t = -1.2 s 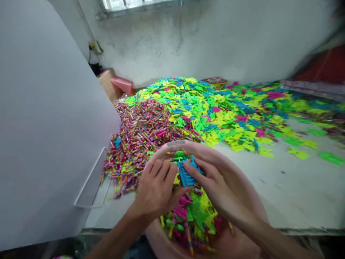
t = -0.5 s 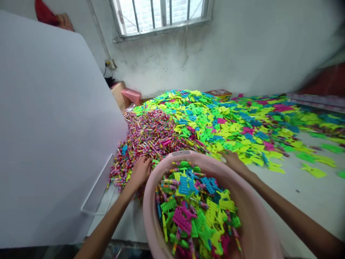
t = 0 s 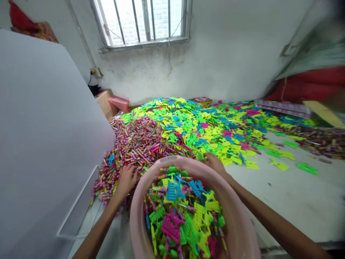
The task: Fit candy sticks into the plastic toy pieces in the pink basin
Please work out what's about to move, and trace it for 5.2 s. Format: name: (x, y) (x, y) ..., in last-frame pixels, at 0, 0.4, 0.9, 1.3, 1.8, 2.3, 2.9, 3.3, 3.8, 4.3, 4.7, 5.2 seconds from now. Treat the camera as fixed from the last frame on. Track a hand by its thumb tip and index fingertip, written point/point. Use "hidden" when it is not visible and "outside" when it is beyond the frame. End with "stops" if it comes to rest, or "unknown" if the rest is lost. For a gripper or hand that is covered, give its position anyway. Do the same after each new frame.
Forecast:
yellow plastic toy piece: hidden (198, 150) (170, 173) (174, 179) (175, 182) (175, 192) (175, 188) (179, 193) (180, 193) (177, 195) (180, 191) (178, 197)
striped candy stick: hidden (133, 164) (165, 177) (157, 180) (157, 188) (163, 190) (158, 182) (161, 184) (163, 185) (163, 188) hidden hidden
left hand: (138, 169)/(138, 169) (140, 161)/(138, 161) (165, 178)/(163, 176) (156, 183)/(161, 175) (164, 188)/(165, 183) (165, 194)/(169, 189) (159, 186)/(163, 181) (164, 186)/(168, 184) (164, 189)/(168, 184) (163, 195)/(167, 191) (180, 200)/(167, 178) (181, 210)/(170, 190)
right hand: (200, 157)/(200, 154) (201, 143)/(200, 144) (173, 175)/(169, 170) (171, 183)/(170, 177) (173, 184)/(173, 184) (178, 194)/(173, 192) (173, 185)/(179, 189) (174, 187)/(180, 194) (175, 186)/(179, 193) (172, 186)/(176, 194) (173, 180)/(173, 178) (172, 187)/(179, 198)

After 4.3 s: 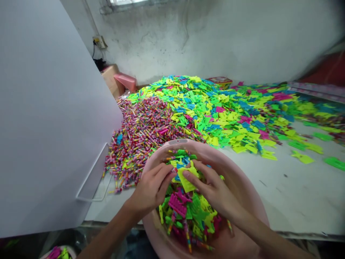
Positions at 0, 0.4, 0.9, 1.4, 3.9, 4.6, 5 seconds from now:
yellow plastic toy piece: (188, 178) (191, 174) (189, 179) (191, 175) (189, 187) stops
green plastic toy piece: hidden hidden hidden hidden (203, 142) (189, 150) (190, 161)
left hand: (173, 176)/(178, 172) (191, 182)/(177, 161) (191, 192)/(180, 172) (192, 187)/(181, 177) (138, 130)/(142, 130) (153, 138)/(154, 143) (171, 150)/(175, 156)
right hand: (184, 168)/(186, 176) (185, 163)/(183, 161) (184, 169)/(190, 180) (186, 163)/(191, 173) (197, 139)/(204, 138) (183, 152)/(179, 144) (182, 165)/(176, 154)

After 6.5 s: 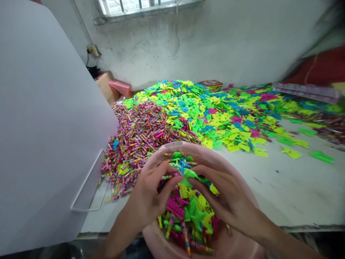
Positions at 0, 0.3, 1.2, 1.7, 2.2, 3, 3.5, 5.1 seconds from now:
green plastic toy piece: (191, 176) (186, 181) (192, 193) stops
striped candy stick: (170, 176) (168, 176) (178, 187) (178, 187) (178, 187) (178, 187) (178, 187) hidden
yellow plastic toy piece: hidden hidden hidden hidden (198, 149) (191, 166) (190, 167) (179, 182)
striped candy stick: hidden hidden hidden (136, 193) (149, 185) (172, 172) (173, 169) (166, 182)
left hand: (180, 178)/(181, 177) (177, 177)/(176, 181) (145, 166)/(147, 154) (142, 192)/(136, 184) (173, 166)/(175, 162) (176, 172)/(175, 168) (174, 173)/(176, 169) unknown
right hand: (194, 184)/(187, 172) (189, 182)/(185, 177) (204, 143)/(199, 144) (201, 137)/(202, 134) (197, 144)/(194, 141) (182, 166)/(181, 161) (182, 170)/(181, 165) (228, 135)/(234, 131)

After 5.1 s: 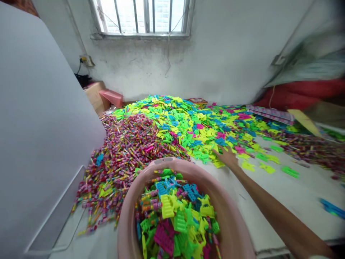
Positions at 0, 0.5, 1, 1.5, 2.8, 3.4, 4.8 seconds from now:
bunch of plastic toy pieces: (217, 154) (201, 158) (206, 163) stops
yellow plastic toy piece: hidden hidden hidden (208, 155) (175, 193) (178, 202) (181, 203)
striped candy stick: hidden hidden hidden hidden (158, 194) (162, 202) (163, 198)
right hand: (214, 151)/(219, 146) (203, 160)/(203, 154) (203, 166)/(204, 167) (203, 159)/(207, 157) (176, 197)/(170, 186) (182, 206)/(178, 203) (174, 195)/(170, 188)

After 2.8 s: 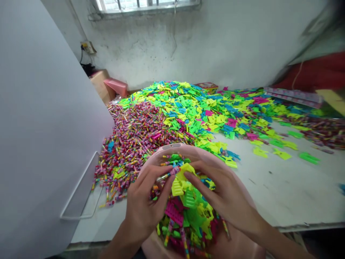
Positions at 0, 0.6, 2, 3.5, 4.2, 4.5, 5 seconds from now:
yellow plastic toy piece: (186, 173) (189, 182) (191, 183) hidden hidden hidden hidden
striped candy stick: (169, 174) (173, 181) (174, 178) hidden hidden hidden hidden
yellow plastic toy piece: hidden hidden hidden (235, 159) (206, 148) (189, 156) (191, 160)
striped candy stick: hidden hidden hidden hidden (142, 138) (172, 156) (179, 159)
left hand: (170, 178)/(173, 170) (173, 186)/(180, 181) (170, 187)/(180, 179) (145, 154)/(142, 149) (147, 138)/(148, 137) (178, 155)/(177, 154) (179, 164)/(182, 164)
right hand: (186, 177)/(180, 168) (193, 185)/(189, 183) (184, 175)/(180, 170) (226, 158)/(233, 158) (205, 144)/(201, 147) (188, 152)/(186, 152) (187, 158)/(187, 158)

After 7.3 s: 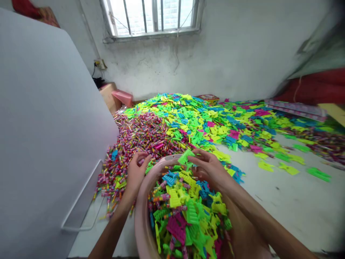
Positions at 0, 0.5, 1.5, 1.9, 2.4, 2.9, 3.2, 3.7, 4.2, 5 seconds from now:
green plastic toy piece: (187, 158) (188, 163) (187, 164) (186, 165) (186, 167) (191, 166) (192, 168) stops
striped candy stick: (142, 160) (176, 160) (175, 165) (176, 165) (175, 166) (175, 164) (177, 164) stops
left hand: (151, 156)/(149, 155) (177, 161)/(172, 160) (177, 166)/(179, 163) (177, 168)/(179, 164) (178, 169)/(181, 167) (176, 165)/(180, 161) (178, 167)/(183, 162) stops
right hand: (187, 156)/(190, 155) (186, 160)/(185, 160) (181, 167)/(183, 166) (185, 169)/(180, 166) (183, 167)/(179, 163) (183, 165)/(179, 159) (185, 165)/(180, 159) (185, 164)/(183, 163) (185, 163)/(183, 164) (186, 165)/(181, 161)

